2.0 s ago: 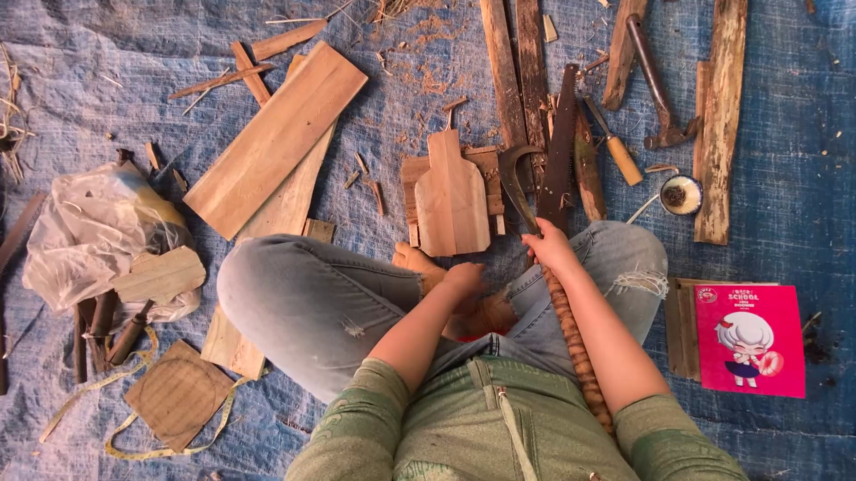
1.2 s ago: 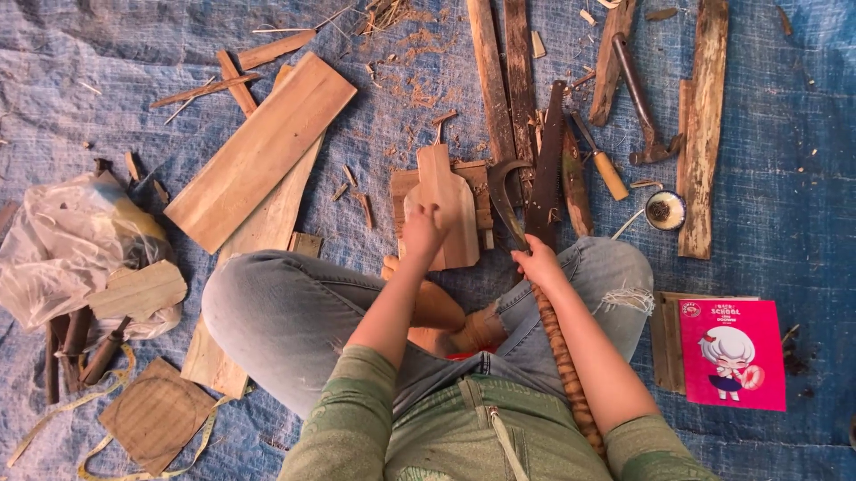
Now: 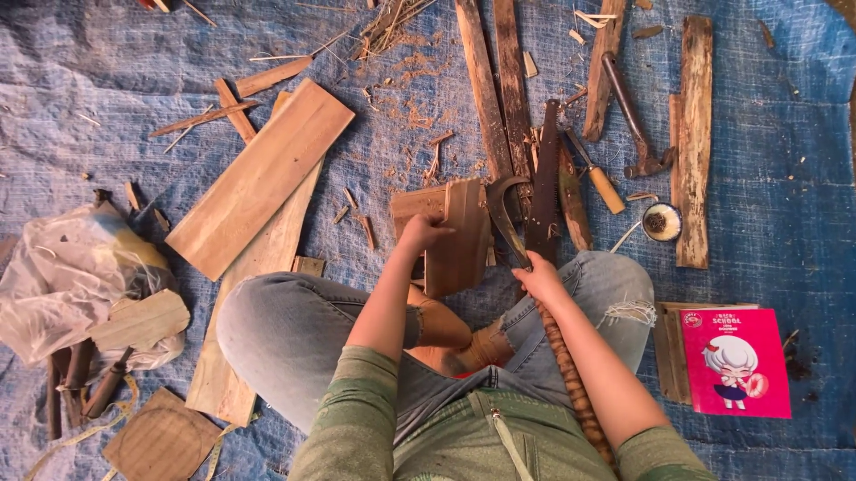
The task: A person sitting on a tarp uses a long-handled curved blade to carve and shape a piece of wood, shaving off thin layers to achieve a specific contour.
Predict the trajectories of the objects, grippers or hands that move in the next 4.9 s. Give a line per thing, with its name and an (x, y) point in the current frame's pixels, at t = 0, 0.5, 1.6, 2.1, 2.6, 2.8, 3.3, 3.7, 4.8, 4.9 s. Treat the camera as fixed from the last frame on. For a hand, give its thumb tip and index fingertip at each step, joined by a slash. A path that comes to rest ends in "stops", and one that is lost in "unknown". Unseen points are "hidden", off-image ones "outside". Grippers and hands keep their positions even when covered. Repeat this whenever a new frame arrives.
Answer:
paddle-shaped wooden board: (457, 237) (436, 203) (420, 210) (423, 215) (415, 218) (412, 210) (461, 245) (467, 258) (428, 219) (429, 216)
long-handled curved blade: (536, 285) (534, 291) (500, 285) (535, 270) (522, 289) (520, 286) (542, 283) (531, 284) (515, 281) (508, 280)
left hand: (452, 231)/(448, 224) (422, 205)/(420, 200) (424, 205)/(416, 196) (421, 207)/(414, 198) (408, 195)/(399, 187) (406, 210)/(390, 197) (432, 217)/(428, 212) (455, 225)/(434, 228) (417, 215)/(423, 216) (415, 212)/(423, 212)
right hand: (516, 272)/(526, 256) (518, 285)/(534, 267) (484, 282)/(481, 276) (515, 255)/(520, 252) (509, 278)/(504, 287) (505, 283)/(502, 276) (523, 280)/(528, 268) (505, 290)/(512, 263) (505, 268)/(497, 272) (501, 271)/(494, 273)

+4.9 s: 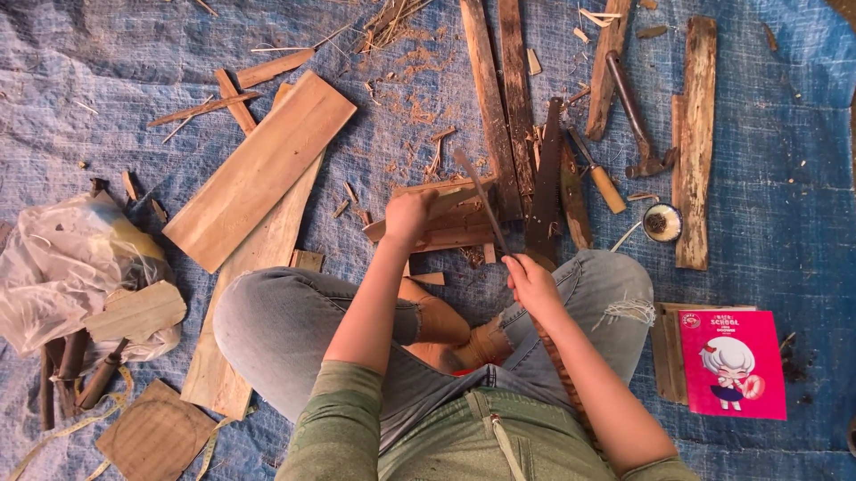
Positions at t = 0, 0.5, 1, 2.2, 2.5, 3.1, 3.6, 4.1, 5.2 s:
paddle-shaped wooden board: (439, 204) (432, 207) (443, 207) (415, 210) stops
long-handled curved blade: (516, 270) (512, 274) (510, 271) (490, 263) (492, 258) (490, 259) (486, 257) (490, 253) (484, 261)
left hand: (425, 200)/(432, 201) (415, 194)/(423, 200) (428, 193)/(433, 203) (397, 190)/(398, 201) stops
right hand: (509, 260)/(502, 263) (507, 263)/(498, 274) (508, 254)/(499, 270) (485, 249)/(479, 267) (488, 246)/(481, 264) (485, 243)/(477, 261) (479, 244)/(473, 262) (486, 238)/(478, 256) (480, 245)/(471, 263)

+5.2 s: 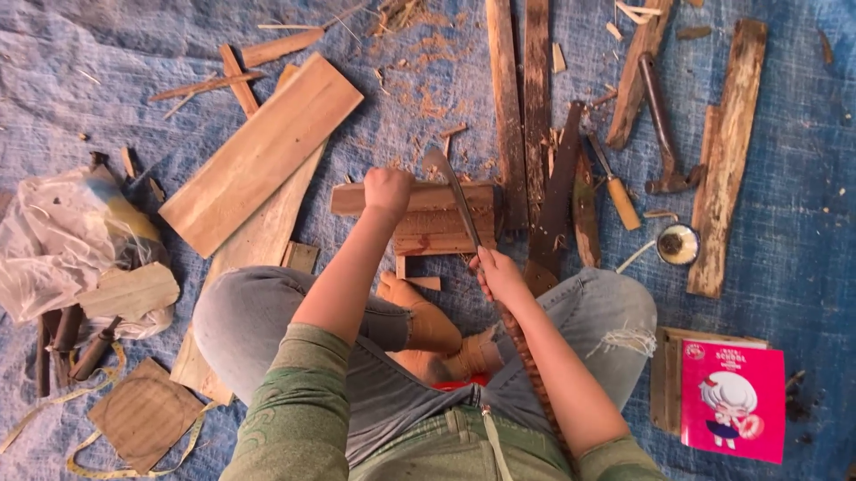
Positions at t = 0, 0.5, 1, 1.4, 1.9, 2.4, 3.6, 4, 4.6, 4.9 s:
paddle-shaped wooden board: (420, 198) (418, 198) (420, 199) (424, 203) (425, 204) (420, 209) (423, 210) stops
left hand: (399, 180)/(402, 188) (398, 179)/(401, 188) (396, 180)/(401, 189) (408, 192)/(408, 198) (405, 193)/(406, 199) (400, 196)/(401, 199) (401, 202)/(405, 210) stops

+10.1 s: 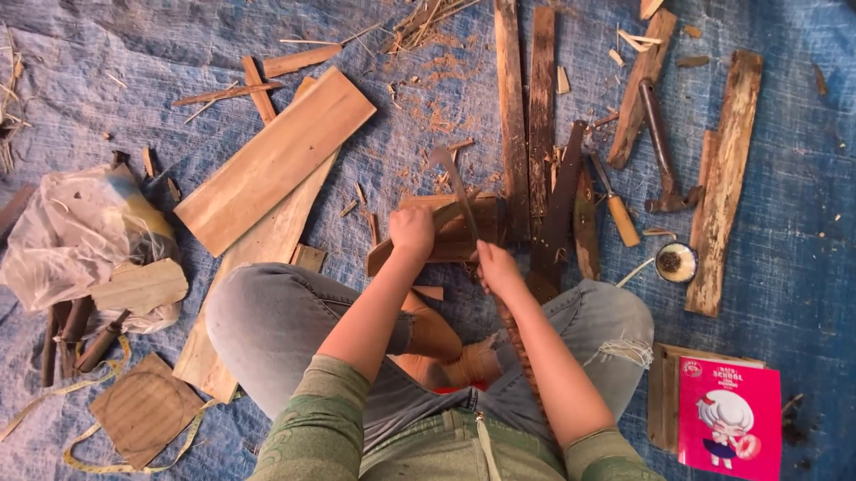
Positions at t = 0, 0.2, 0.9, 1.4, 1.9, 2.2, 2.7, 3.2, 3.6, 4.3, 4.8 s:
paddle-shaped wooden board: (437, 219) (439, 218) (501, 217) (514, 221) (521, 230) (514, 238) (515, 262) (499, 236) (504, 225) (499, 212) (525, 239)
long-handled curved blade: (486, 261) (485, 262) (609, 294) (558, 312) (643, 289) (630, 287) (617, 289) (621, 322) (597, 315) (546, 316) (550, 322)
left hand: (420, 214)/(425, 222) (420, 213)/(425, 219) (465, 241)/(470, 230) (483, 245)/(493, 231) (517, 275)/(533, 261) (545, 329)/(558, 269) (503, 241)/(483, 226) (473, 211)/(464, 219) (465, 213)/(469, 227) (451, 206)/(458, 217) (480, 218)/(484, 227)
right hand: (481, 243)/(473, 261) (480, 241)/(475, 260) (621, 257)/(584, 268) (561, 285)/(542, 294) (615, 247)/(633, 232) (604, 246)/(615, 232) (595, 252)/(603, 232) (629, 286)/(606, 284) (591, 296)/(584, 291) (549, 272)/(568, 258) (561, 209)/(565, 203)

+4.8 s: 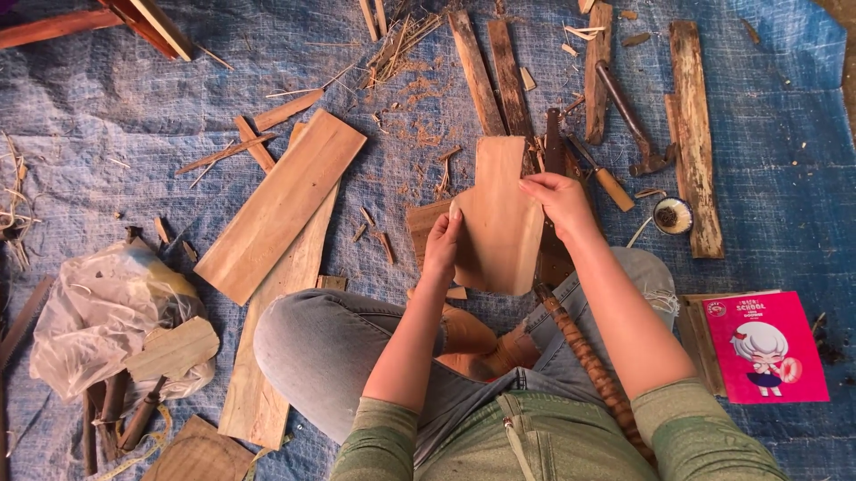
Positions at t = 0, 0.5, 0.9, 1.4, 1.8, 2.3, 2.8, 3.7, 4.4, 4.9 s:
paddle-shaped wooden board: (499, 219) (497, 220) (471, 240) (447, 223) (445, 223) (453, 232) (480, 253) (458, 289) (477, 313) (499, 320)
long-handled curved blade: (539, 287) (539, 287) (541, 277) (551, 267) (511, 267) (524, 258) (590, 273) (526, 306) (570, 298) (556, 304)
left hand: (454, 212)/(460, 220) (457, 208)/(460, 215) (452, 203)/(442, 204) (430, 195)/(422, 195) (432, 206)/(426, 204) (441, 206)/(434, 203) (446, 230)/(437, 227) (445, 264)/(441, 259) (411, 261)/(408, 258) (448, 247)/(434, 251)
right hand: (521, 182)/(524, 177) (516, 206)/(519, 193) (510, 223)/(519, 198) (535, 258)/(534, 255) (499, 261)/(500, 262) (507, 254)/(517, 245) (588, 249)/(551, 254) (494, 293)/(491, 241) (540, 289)/(547, 237) (521, 308)/(532, 237)

